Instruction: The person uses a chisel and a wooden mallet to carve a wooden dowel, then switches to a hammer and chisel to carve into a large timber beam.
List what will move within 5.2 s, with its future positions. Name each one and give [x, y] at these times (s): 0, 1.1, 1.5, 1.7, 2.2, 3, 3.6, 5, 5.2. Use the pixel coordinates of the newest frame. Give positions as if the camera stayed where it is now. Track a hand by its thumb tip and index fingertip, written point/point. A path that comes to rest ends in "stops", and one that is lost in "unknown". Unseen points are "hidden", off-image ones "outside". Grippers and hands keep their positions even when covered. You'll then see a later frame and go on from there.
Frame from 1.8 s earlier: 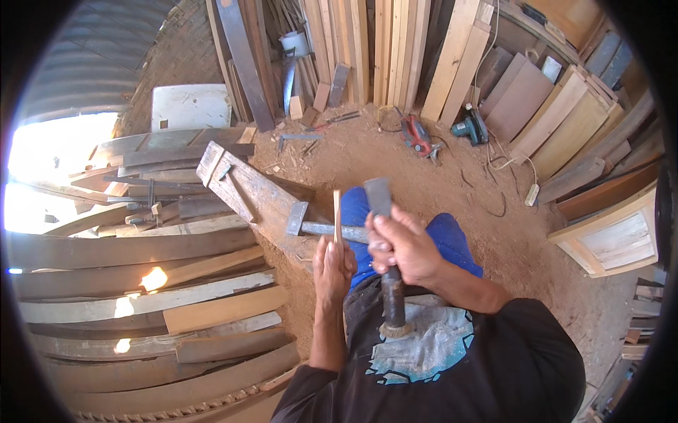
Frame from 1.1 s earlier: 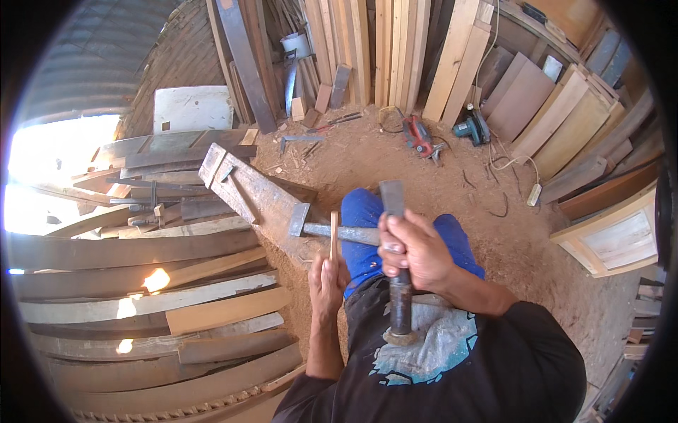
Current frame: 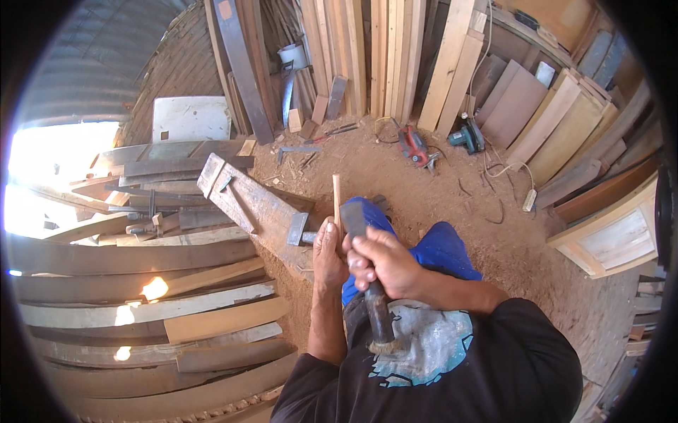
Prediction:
wide steel chisel with dark handle: [369, 275] [374, 295] [398, 248] [400, 234] [395, 232] [385, 286] [391, 262] [372, 289] [385, 290]
thin wooden dowel: [337, 205] [344, 206] [338, 245] [369, 245] [347, 224] [359, 237] [332, 233] [351, 224] [358, 238]
left hand: [327, 225]/[344, 229] [340, 244]/[353, 253] [340, 263]/[348, 265] [365, 259]/[366, 257] [342, 236]/[356, 243] [353, 253]/[366, 256] [319, 241]/[337, 251] [337, 229]/[354, 234] [349, 251]/[358, 266]
right hand: [356, 240]/[352, 247] [364, 258]/[361, 271] [380, 222]/[375, 226] [376, 216]/[376, 216] [394, 196]/[383, 192] [374, 257]/[365, 264] [385, 221]/[378, 226] [358, 257]/[353, 267] [374, 257]/[368, 267]

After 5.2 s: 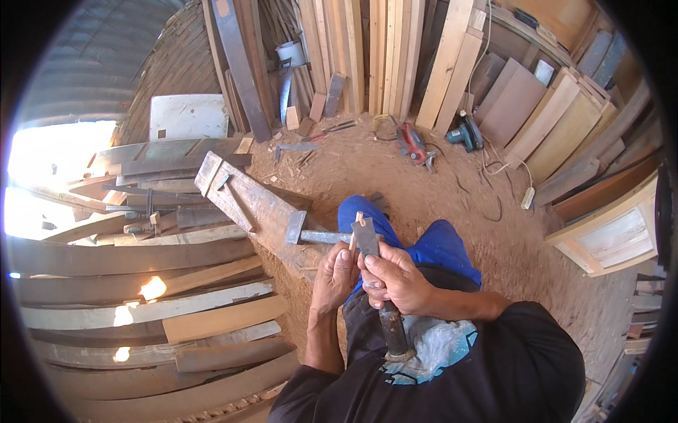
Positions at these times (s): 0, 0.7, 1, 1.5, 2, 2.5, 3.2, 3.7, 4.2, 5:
wide steel chisel with dark handle: [381, 290] [404, 226] [396, 228] [371, 295] [424, 267] [365, 290] [384, 264] [370, 296] [398, 270] [412, 262]
thin wooden dowel: [354, 237] [368, 227] [358, 223] [349, 215] [371, 278] [339, 203] [321, 222] [343, 207] [345, 247] [353, 265]
left hand: [345, 251]/[354, 265] [359, 244]/[365, 245] [347, 241]/[365, 248] [337, 238]/[351, 236] [358, 292]/[363, 297] [322, 222]/[345, 223] [316, 238]/[339, 232] [329, 237]/[341, 239] [338, 269]/[358, 276] [338, 282]/[352, 289]
right hand: [370, 257]/[364, 267] [378, 212]/[378, 212] [386, 194]/[377, 193] [355, 262]/[349, 271] [433, 227]/[420, 236] [348, 254]/[343, 262] [375, 221]/[368, 227] [352, 263]/[347, 273] [390, 231]/[386, 240] [410, 231]/[400, 235]

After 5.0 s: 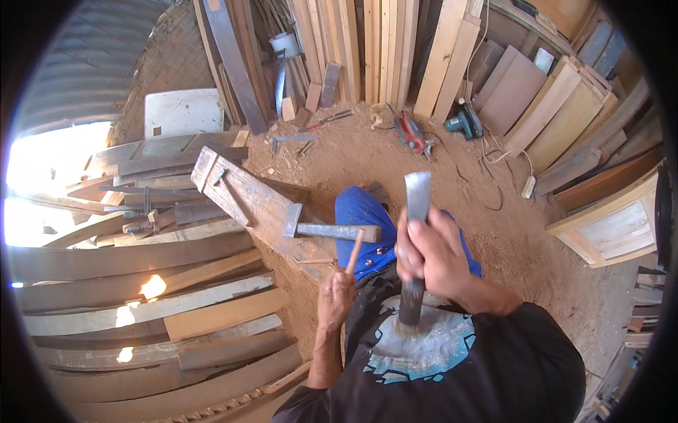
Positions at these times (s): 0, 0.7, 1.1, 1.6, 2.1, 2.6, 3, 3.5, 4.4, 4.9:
wide steel chisel with dark handle: [415, 256] [389, 240] [381, 287] [391, 259] [435, 264] [371, 287] [414, 249] [398, 224] [394, 273] [392, 218]
thin wooden dowel: [354, 256] [353, 218] [353, 228] [329, 218] [352, 272] [344, 219] [349, 264] [361, 234] [365, 252] [360, 224]
left hand: [338, 273]/[352, 281] [351, 234]/[364, 239] [350, 246]/[361, 241] [330, 236]/[350, 235] [349, 283]/[361, 289] [337, 236]/[352, 239] [348, 274]/[357, 282] [364, 248]/[364, 249] [360, 263]/[363, 266] [353, 239]/[367, 244]
right hand: [414, 223]/[402, 227] [383, 199]/[372, 200] [369, 252]/[358, 262] [380, 216]/[373, 224] [442, 225]/[430, 236] [353, 252]/[348, 264] [402, 220]/[397, 225] [368, 213]/[372, 213] [391, 236]/[383, 244] [364, 205]/[366, 201]

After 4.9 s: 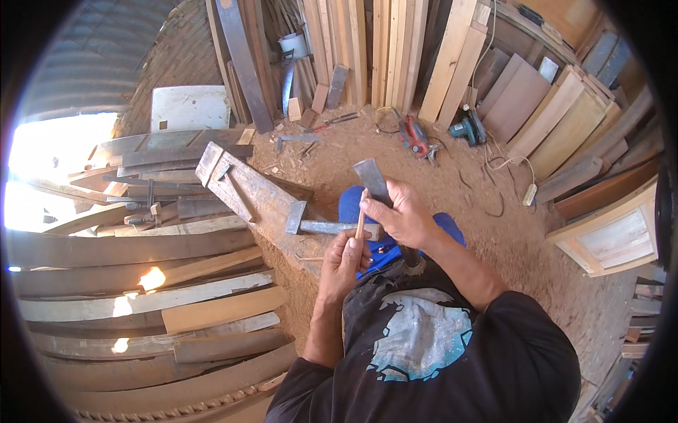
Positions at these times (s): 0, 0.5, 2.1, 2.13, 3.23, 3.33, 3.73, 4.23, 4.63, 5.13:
wide steel chisel with dark handle: [392, 217] [368, 264] [422, 261] [421, 251] [405, 269] [412, 261] [368, 283] [422, 251] [401, 222] [369, 281]
thin wooden dowel: [360, 223] [338, 192] [365, 256] [359, 258] [361, 264] [339, 257] [348, 204] [357, 269] [366, 229] [347, 216]
left hand: [353, 237]/[366, 243] [335, 219]/[350, 227] [346, 269]/[356, 288] [344, 270]/[356, 289] [345, 270]/[354, 281] [335, 268]/[348, 275] [335, 221]/[350, 225] [350, 278]/[356, 285] [361, 244]/[363, 247] [345, 235]/[354, 232]
right hand: [364, 204]/[366, 201] [357, 224]/[347, 229] [426, 224]/[417, 236] [422, 217]/[413, 227] [397, 231]/[388, 241] [412, 220]/[401, 229] [351, 247]/[345, 256] [418, 215]/[410, 222] [375, 204]/[376, 208] [354, 243]/[346, 249]

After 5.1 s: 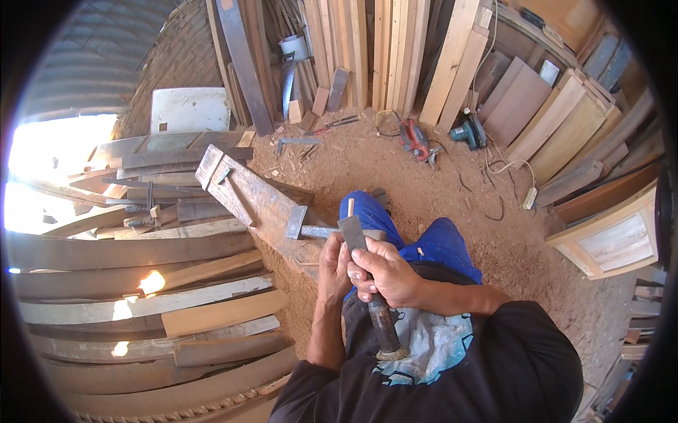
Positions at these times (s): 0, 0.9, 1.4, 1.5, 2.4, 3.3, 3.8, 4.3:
wide steel chisel with dark handle: [372, 289] [405, 277] [411, 220] [416, 220] [418, 272] [371, 294] [413, 269] [381, 290]
thin wooden dowel: [350, 223] [364, 260] [374, 227] [379, 229] [378, 261] [347, 202] [358, 260] [357, 210]
left hand: [347, 241]/[356, 238] [351, 265]/[363, 278] [366, 243]/[374, 237] [370, 245]/[380, 245] [359, 271]/[370, 273] [334, 223]/[350, 231] [349, 272]/[363, 278] [340, 235]/[358, 242]
right hand: [357, 251]/[349, 257] [404, 239]/[395, 252] [384, 205]/[385, 208] [390, 201]/[389, 205] [417, 241]/[406, 251] [353, 256]/[346, 266] [409, 231]/[401, 240] [365, 254]/[358, 262]

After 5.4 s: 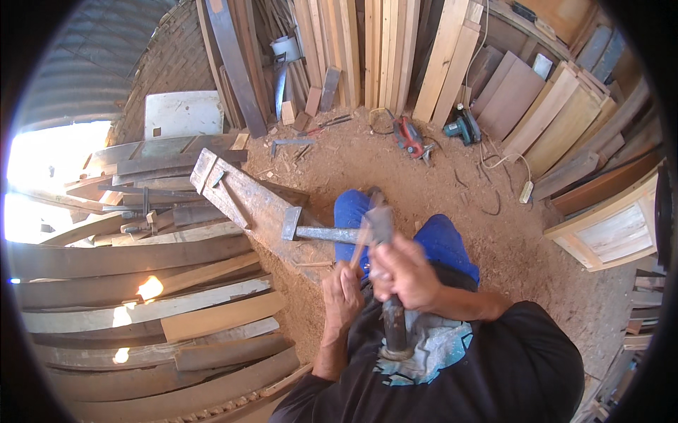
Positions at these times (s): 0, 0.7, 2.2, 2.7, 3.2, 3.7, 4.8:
wide steel chisel with dark handle: [390, 283] [386, 262] [404, 278] [378, 287] [378, 270] [371, 292] [390, 240]
thin wooden dowel: [358, 247] [337, 208] [356, 262] [345, 238] [331, 224] [341, 218] [355, 237]
left hand: [347, 270]/[356, 273] [328, 224]/[348, 234] [342, 276]/[350, 288] [337, 262]/[350, 265] [315, 234]/[340, 241] [332, 246]/[345, 242] [349, 260]/[348, 260]
right hand: [384, 243]/[378, 253] [376, 217]/[367, 222] [400, 239]/[392, 248] [362, 252]/[360, 263] [366, 229]/[360, 234] [353, 257]/[347, 267] [368, 217]/[368, 217]

